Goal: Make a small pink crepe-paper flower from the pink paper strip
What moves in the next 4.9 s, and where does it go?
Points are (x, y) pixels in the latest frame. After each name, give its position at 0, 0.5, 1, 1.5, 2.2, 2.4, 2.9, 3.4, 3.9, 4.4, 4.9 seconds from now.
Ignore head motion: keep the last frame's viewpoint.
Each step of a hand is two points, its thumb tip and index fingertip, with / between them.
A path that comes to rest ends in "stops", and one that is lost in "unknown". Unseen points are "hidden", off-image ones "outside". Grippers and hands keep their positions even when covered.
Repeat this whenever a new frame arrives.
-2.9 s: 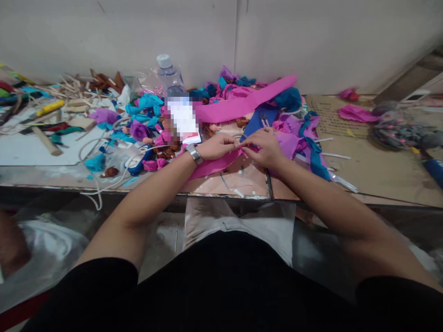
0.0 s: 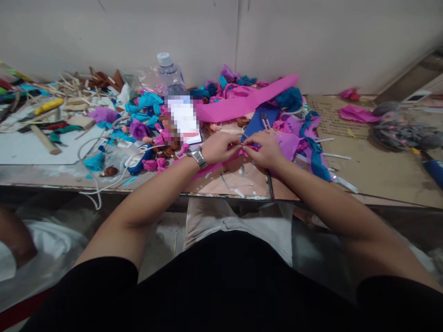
pink crepe-paper strip with a twisted edge: (236, 153) (238, 154) (238, 153) (239, 152) (239, 153) (240, 154) (239, 155) (237, 154) (236, 154) (236, 134) (237, 132)
left hand: (240, 147)/(238, 151) (241, 148)/(239, 152) (240, 147)/(239, 151) (238, 152)/(235, 154) (241, 150)/(238, 151) (240, 148)/(237, 151) (239, 149)/(237, 152) (238, 148)/(235, 153) (238, 148)/(234, 154) (230, 130)/(228, 138) (232, 126)/(228, 136)
right hand: (242, 148)/(242, 148) (244, 149)/(244, 150) (243, 148)/(244, 148) (242, 149)/(243, 150) (243, 148)/(244, 150) (243, 148)/(244, 149) (244, 150)/(244, 151) (243, 149)/(243, 150) (241, 150)/(242, 149) (247, 139)/(247, 127) (238, 158)/(234, 153)

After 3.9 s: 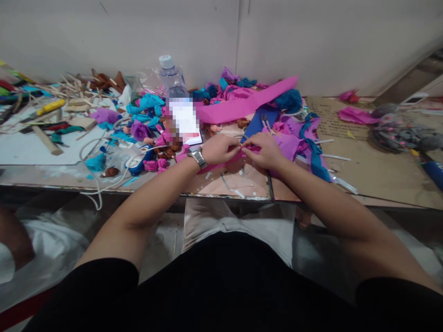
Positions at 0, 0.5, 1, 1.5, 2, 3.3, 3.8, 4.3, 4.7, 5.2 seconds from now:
pink crepe-paper strip with a twisted edge: (237, 155) (237, 135) (237, 133) (241, 136) (237, 153) (236, 156) stops
left hand: (239, 149)/(235, 155) (230, 131)/(229, 139) (233, 127)/(229, 137) (231, 135)/(227, 143) (240, 146)/(237, 152) (236, 152)/(238, 156) (237, 151)/(236, 155) (241, 150)/(235, 156) stops
right hand: (241, 151)/(242, 150) (247, 140)/(248, 129) (239, 159)/(234, 154) (250, 139)/(253, 142) (242, 146)/(242, 138) (241, 150)/(239, 151) stops

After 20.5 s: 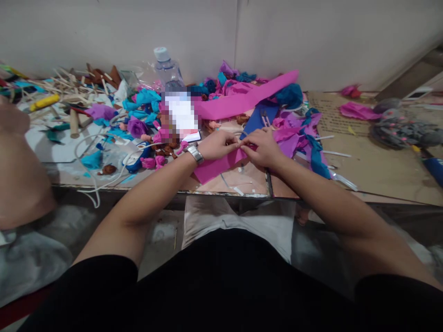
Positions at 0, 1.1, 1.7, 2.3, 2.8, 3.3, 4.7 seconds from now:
left hand: (241, 145)/(235, 151) (239, 148)/(235, 151) (241, 147)/(235, 151) (234, 152)/(232, 151) (240, 147)/(235, 152) stops

